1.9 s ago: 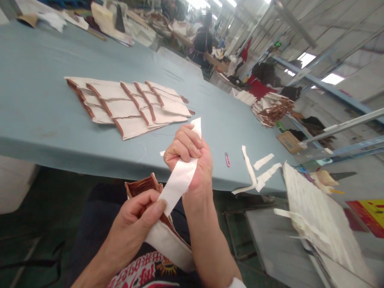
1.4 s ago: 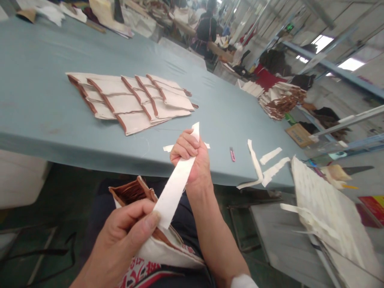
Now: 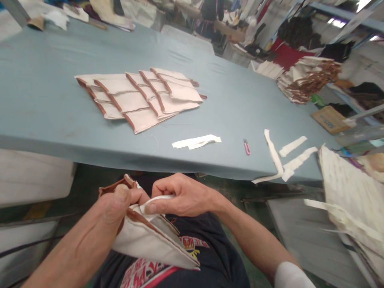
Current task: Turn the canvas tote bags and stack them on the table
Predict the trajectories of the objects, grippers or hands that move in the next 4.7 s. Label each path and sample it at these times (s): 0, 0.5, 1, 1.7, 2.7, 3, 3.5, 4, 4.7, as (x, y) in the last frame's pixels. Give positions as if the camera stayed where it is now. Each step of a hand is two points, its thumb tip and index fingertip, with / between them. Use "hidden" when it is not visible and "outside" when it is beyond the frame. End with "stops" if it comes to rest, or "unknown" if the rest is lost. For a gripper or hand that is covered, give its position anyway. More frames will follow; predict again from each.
cream canvas bag with brown lining: (149, 234) (151, 227) (144, 210) (146, 208) (144, 212) (145, 213) (144, 214) (142, 218) (144, 220)
white fabric strip: (156, 203) (164, 202) (165, 206) (165, 200) (162, 200) (163, 200) (162, 200) (160, 201) (157, 200)
right hand: (132, 223)/(161, 210) (159, 193)/(168, 205) (156, 204)/(165, 213) (149, 195)/(153, 205) (143, 200)/(150, 202) (141, 199)/(150, 202) (140, 201)/(150, 205) (138, 205)/(149, 209) (138, 207)/(147, 212)

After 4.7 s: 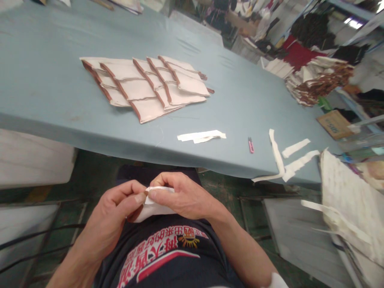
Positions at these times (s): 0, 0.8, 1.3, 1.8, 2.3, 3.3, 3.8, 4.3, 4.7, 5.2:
cream canvas bag with brown lining: (150, 208) (147, 210) (150, 202) (150, 204) (147, 203) (162, 225) (166, 212) (172, 220) (170, 226) (168, 227)
white fabric strip: (164, 190) (161, 190) (162, 189) (167, 193) (162, 192) (174, 234) (170, 234) (159, 237) (161, 253) (172, 260)
left hand: (151, 193)/(144, 207) (147, 196)/(144, 202) (149, 194)/(145, 197) (145, 198)/(144, 201) (143, 199)/(145, 200) (156, 201)/(156, 209) (148, 200)/(156, 205) (146, 204)/(155, 211) (135, 208)/(147, 206) (140, 224)/(143, 243)
right hand: (146, 195)/(154, 200) (144, 195)/(153, 195) (144, 190)/(153, 194) (146, 192)/(155, 197) (140, 196)/(155, 195) (144, 213)/(155, 193) (159, 202)/(172, 201) (152, 205)/(156, 204) (158, 219)/(162, 217) (149, 242)/(162, 220)

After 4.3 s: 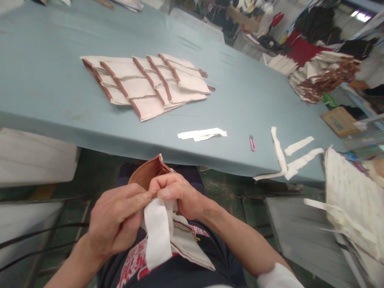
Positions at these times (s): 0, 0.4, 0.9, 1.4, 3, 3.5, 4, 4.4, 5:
cream canvas bag with brown lining: (171, 216) (169, 222) (167, 223) (167, 223) (162, 228) (172, 229) (174, 229) (165, 225) (162, 227)
white fabric strip: (158, 233) (160, 248) (171, 255) (166, 258) (103, 248) hidden hidden hidden hidden
left hand: (146, 200)/(154, 207) (134, 204)/(147, 203) (138, 219)/(142, 238) (136, 209)/(135, 225) unknown
right hand: (151, 201)/(156, 200) (156, 215)/(161, 213) (147, 236)/(161, 216) (160, 216)/(163, 216) (175, 204)/(186, 202) (171, 210)/(179, 200) (172, 204)/(179, 196) (166, 202)/(177, 198) (158, 211)/(173, 201)

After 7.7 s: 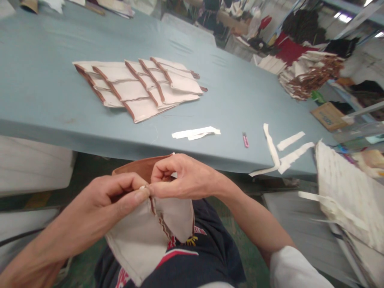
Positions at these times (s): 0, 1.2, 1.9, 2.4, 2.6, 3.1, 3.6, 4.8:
cream canvas bag with brown lining: (149, 219) (145, 224) (142, 220) (135, 223) stops
left hand: (149, 189)/(135, 208) (138, 199)/(137, 215) (142, 191)/(143, 205) (135, 192)/(135, 208) (138, 194)/(136, 206) (140, 190)/(135, 208) (139, 194)/(132, 209) unknown
right hand: (144, 197)/(161, 193) (143, 201)/(150, 199) (147, 181)/(149, 183) (145, 180)/(144, 183) (147, 183)/(144, 187) (145, 182)/(151, 188) (145, 178)/(144, 187) (139, 197)/(144, 198)

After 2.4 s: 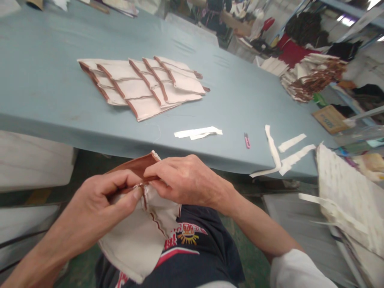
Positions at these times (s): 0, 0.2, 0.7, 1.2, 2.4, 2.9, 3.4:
right hand: (149, 177)/(147, 180) (151, 180)/(148, 184) (149, 180)/(154, 185) (149, 175)/(148, 185) (143, 194)/(148, 196) (139, 197)/(143, 197) (140, 196)/(143, 196)

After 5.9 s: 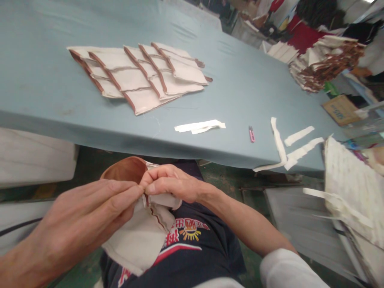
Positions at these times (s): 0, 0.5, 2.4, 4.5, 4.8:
right hand: (139, 198)/(146, 193) (143, 196)/(148, 192) (133, 193)/(147, 191) (125, 199)/(142, 194) (126, 199)/(142, 195)

